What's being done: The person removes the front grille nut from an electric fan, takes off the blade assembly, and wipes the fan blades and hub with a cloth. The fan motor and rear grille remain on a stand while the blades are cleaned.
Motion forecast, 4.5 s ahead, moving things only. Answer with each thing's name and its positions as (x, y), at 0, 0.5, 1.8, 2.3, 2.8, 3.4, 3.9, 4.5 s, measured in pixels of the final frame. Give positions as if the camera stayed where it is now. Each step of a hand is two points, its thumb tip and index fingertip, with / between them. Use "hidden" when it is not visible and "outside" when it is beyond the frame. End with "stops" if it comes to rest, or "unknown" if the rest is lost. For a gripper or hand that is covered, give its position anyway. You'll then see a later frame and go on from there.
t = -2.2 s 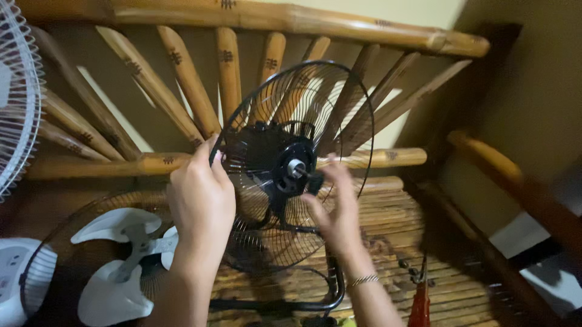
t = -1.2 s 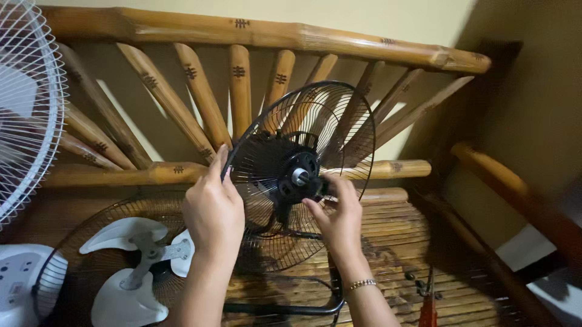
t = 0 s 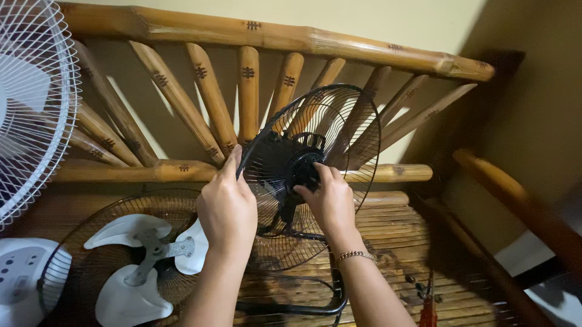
right hand: (297, 188)/(318, 164) (297, 184)/(328, 167) (299, 180)/(323, 184) (301, 190)/(313, 162) (294, 195)/(325, 162) (300, 188)/(334, 160) (299, 188)/(332, 165) (307, 198)/(347, 166)

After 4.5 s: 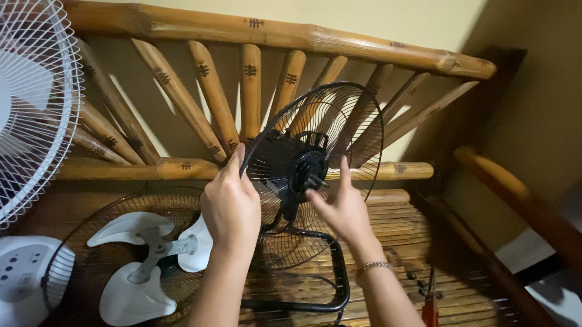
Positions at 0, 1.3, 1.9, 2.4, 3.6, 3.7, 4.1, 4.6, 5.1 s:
left hand: (243, 172)/(239, 143) (244, 170)/(239, 145) (242, 172)/(239, 146) (242, 172)/(238, 145) (246, 175)/(241, 146) (245, 173)/(241, 145) (243, 173)/(241, 148) (252, 172)/(240, 155) (246, 199)/(242, 175)
right hand: (309, 195)/(349, 163) (305, 196)/(354, 162) (305, 194)/(348, 152) (301, 186)/(322, 168) (309, 160)/(341, 161) (307, 171)/(344, 154) (306, 197)/(308, 162) (301, 182)/(316, 167) (314, 162)/(327, 171)

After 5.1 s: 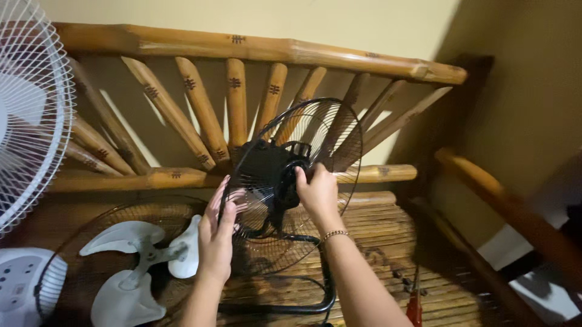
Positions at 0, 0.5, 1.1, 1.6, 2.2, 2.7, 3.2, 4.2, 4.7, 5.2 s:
left hand: (230, 203)/(226, 181) (233, 199)/(231, 180) (235, 203)/(239, 182) (243, 205)/(241, 184) (243, 203)/(239, 185) (245, 198)/(242, 180) (242, 195)/(236, 174) (242, 197)/(239, 171) (242, 196)/(239, 172) (238, 198)/(236, 173)
right hand: (296, 168)/(309, 176) (304, 167)/(322, 170) (293, 203)/(296, 175) (293, 195)/(303, 171) (291, 185)/(305, 176) (330, 220)/(338, 170) (405, 183)/(415, 148) (291, 181)/(309, 173) (291, 181)/(309, 173) (286, 191)/(308, 175)

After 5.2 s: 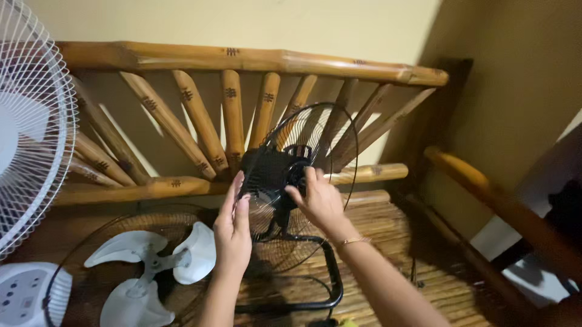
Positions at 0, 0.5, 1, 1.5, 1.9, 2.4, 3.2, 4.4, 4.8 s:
black plastic grille nut: (299, 178) (369, 221) stops
white three-blade fan propeller: (153, 264) (153, 264) (153, 264) (159, 266) (158, 266) (174, 211) (365, 270) (375, 270) (420, 281)
yellow and grey cloth: (348, 323) (348, 323) (348, 323) (348, 323) (348, 323) (348, 323) (348, 323) (420, 293) (449, 281)
black wire rear fan grille: (296, 185) (292, 181) (322, 211) stops
left hand: (243, 198)/(240, 174) (239, 192)/(233, 171) (217, 196)/(227, 183) (173, 256)/(166, 240) (161, 285)/(151, 253) (181, 222)/(162, 206) (345, 234)/(335, 214) (369, 278)/(370, 274) (388, 290)/(381, 276)
right hand: (287, 190)/(308, 173) (334, 189)/(337, 164) (369, 204)/(369, 199) (348, 202)/(342, 206) (336, 200)/(333, 200) (362, 227)/(358, 226) (437, 236)/(449, 208) (408, 299)/(405, 287) (442, 258)/(460, 227)

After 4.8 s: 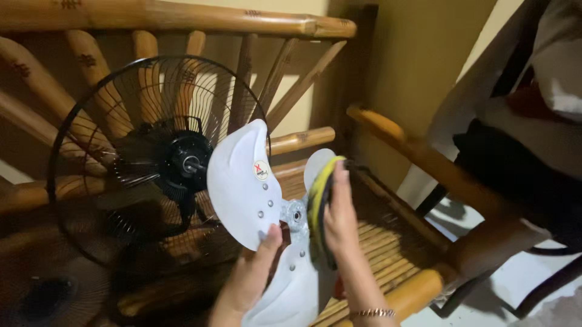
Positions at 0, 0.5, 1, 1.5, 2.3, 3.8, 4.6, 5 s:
white three-blade fan propeller: (295, 214) (287, 183) (298, 179) (280, 206) (253, 204) (259, 200) (256, 205) (245, 202)
yellow and grey cloth: (323, 209) (332, 229) (345, 226) (336, 229) (296, 204) (306, 201) (282, 203) (286, 206)
left hand: (270, 230)/(276, 220) (197, 212)/(277, 189) (188, 199)/(209, 185) (289, 207)/(273, 226) (268, 207)/(252, 224) (266, 209)/(255, 227) (263, 216)/(255, 220) (253, 205)/(241, 223)
right hand: (325, 192)/(336, 160) (346, 180)/(339, 180) (376, 178)/(366, 180) (359, 179)/(372, 178) (299, 206)/(296, 192) (298, 204)/(306, 165) (284, 219)/(279, 182) (290, 220)/(281, 183)

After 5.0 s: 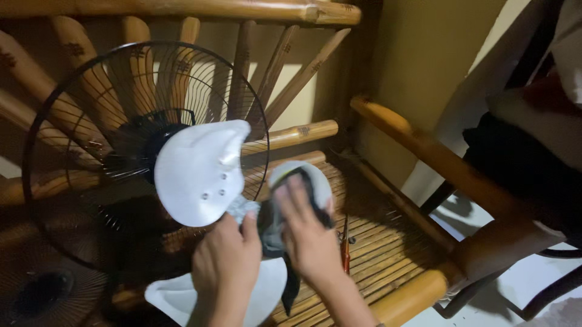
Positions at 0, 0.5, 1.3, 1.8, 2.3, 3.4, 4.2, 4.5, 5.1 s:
white three-blade fan propeller: (242, 213) (255, 217) (246, 217) (235, 213) (246, 225) (254, 207) (251, 208) (259, 206) (249, 204)
yellow and grey cloth: (289, 213) (315, 206) (332, 237) (300, 196) (325, 212) (341, 233) (339, 237) (347, 237) (341, 237)
left hand: (252, 215)/(239, 234) (264, 218)/(251, 239) (249, 216)/(237, 239) (245, 213)/(235, 232) (265, 233)/(255, 228) (262, 210)/(252, 224) (257, 208)/(247, 228) (264, 209)/(253, 233) (254, 206)/(249, 219)
right hand: (291, 231)/(282, 191) (299, 221)/(322, 178) (363, 195)/(365, 193) (275, 241)/(271, 204) (286, 227)/(292, 186) (352, 201)/(352, 188) (352, 201)/(349, 189) (361, 196)/(354, 186) (349, 195)/(341, 191)

